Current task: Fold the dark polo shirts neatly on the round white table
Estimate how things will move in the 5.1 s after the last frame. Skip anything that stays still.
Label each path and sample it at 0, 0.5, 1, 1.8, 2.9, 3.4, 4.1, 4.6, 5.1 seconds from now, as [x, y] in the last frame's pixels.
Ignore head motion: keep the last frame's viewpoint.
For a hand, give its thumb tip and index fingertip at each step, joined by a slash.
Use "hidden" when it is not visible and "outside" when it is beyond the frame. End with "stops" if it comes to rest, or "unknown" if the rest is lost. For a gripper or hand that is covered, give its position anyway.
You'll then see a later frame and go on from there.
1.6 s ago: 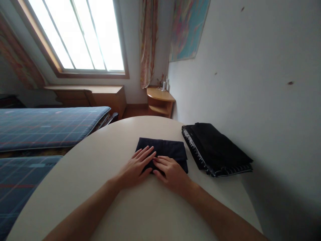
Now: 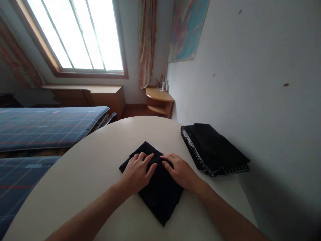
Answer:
navy polo shirt: [156, 182] [152, 189] [154, 190] [166, 169] [191, 153] [216, 138] [215, 143] [223, 144] [219, 142]
left hand: [156, 165]/[155, 154] [155, 162]/[155, 151] [148, 153]/[152, 149] [146, 159]/[144, 148] [173, 146]/[173, 130] unknown
right hand: [163, 162]/[159, 156] [158, 168]/[155, 156] [160, 161]/[164, 161] [176, 153]/[178, 154] [203, 136]/[194, 131] [227, 125]/[220, 122] [200, 129]/[203, 126] [187, 127]/[185, 124] [158, 156]/[159, 145]

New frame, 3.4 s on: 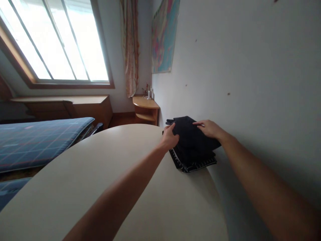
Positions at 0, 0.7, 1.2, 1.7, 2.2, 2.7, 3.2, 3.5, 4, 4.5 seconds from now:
navy polo shirt: [192, 139] [191, 143] [194, 143] [191, 142] [191, 142] [190, 142] [172, 146] [142, 173] [132, 182] [132, 181]
right hand: [197, 126]/[192, 125] [177, 132]/[180, 129] [164, 131]/[163, 129] [141, 161]/[143, 151] [143, 157]/[144, 151] [175, 139]/[179, 137] [154, 140]/[154, 141] [143, 140]/[144, 140] [134, 182]/[141, 166] [149, 144]/[149, 144]

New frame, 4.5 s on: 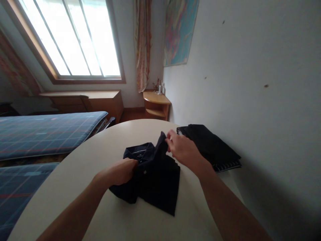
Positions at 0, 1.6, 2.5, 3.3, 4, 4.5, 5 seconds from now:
navy polo shirt: [150, 177] [151, 156] [134, 125] [141, 151] [146, 176] hidden hidden
plain black shirt: [211, 144] [211, 144] [211, 144] [211, 144] [209, 147] [211, 42] [169, 126]
left hand: [131, 171]/[136, 172] [118, 133]/[116, 128] [103, 75]/[107, 75] [112, 60]/[117, 67] [143, 181]/[145, 153] [135, 146]/[142, 121] unknown
right hand: [167, 140]/[166, 141] [178, 132]/[177, 131] [173, 129]/[173, 126] [163, 143]/[163, 137] [212, 136]/[206, 131] unknown

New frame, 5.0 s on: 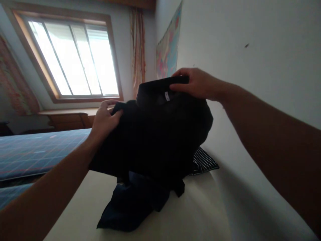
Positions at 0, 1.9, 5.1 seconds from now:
plain black shirt: [155, 137] [123, 130] [136, 197]
black and white striped shirt: [203, 161] [203, 161] [168, 167]
right hand: [167, 89]/[169, 83] [154, 147]/[156, 146] [181, 173]/[180, 170]

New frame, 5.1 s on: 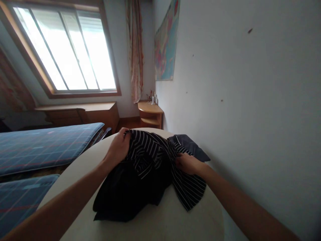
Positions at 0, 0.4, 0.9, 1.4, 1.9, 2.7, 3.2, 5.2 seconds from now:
black and white striped shirt: [163, 161] [156, 158] [131, 130] [142, 171] [145, 220] stops
gray shirt with white piping: [191, 147] [191, 147] [191, 147] [190, 147] [186, 135] [157, 120] [187, 111] [131, 183]
black shirt with gray trim: hidden hidden hidden [191, 160] [191, 160] [191, 160] [191, 160] [199, 120]
left hand: [131, 133]/[134, 134] [131, 131]/[134, 134] [122, 120]/[119, 115] [141, 171]/[138, 149] [154, 151]/[151, 128] [138, 74]/[141, 75] [169, 117]/[162, 99] unknown
right hand: [177, 166]/[176, 163] [172, 145]/[169, 145] [164, 125]/[160, 123] [182, 150]/[184, 151] [198, 115]/[196, 118] [163, 132]/[169, 113] [195, 56]/[198, 35] [249, 51]/[236, 43]

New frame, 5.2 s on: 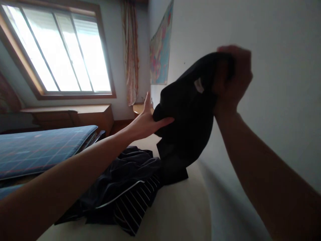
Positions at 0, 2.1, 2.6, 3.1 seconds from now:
black shirt with gray trim: [186, 120] [185, 138] [130, 96] [120, 159]
right hand: [221, 65]/[211, 58] [176, 51]/[169, 47] [156, 109]/[158, 102] [138, 142]/[126, 132]

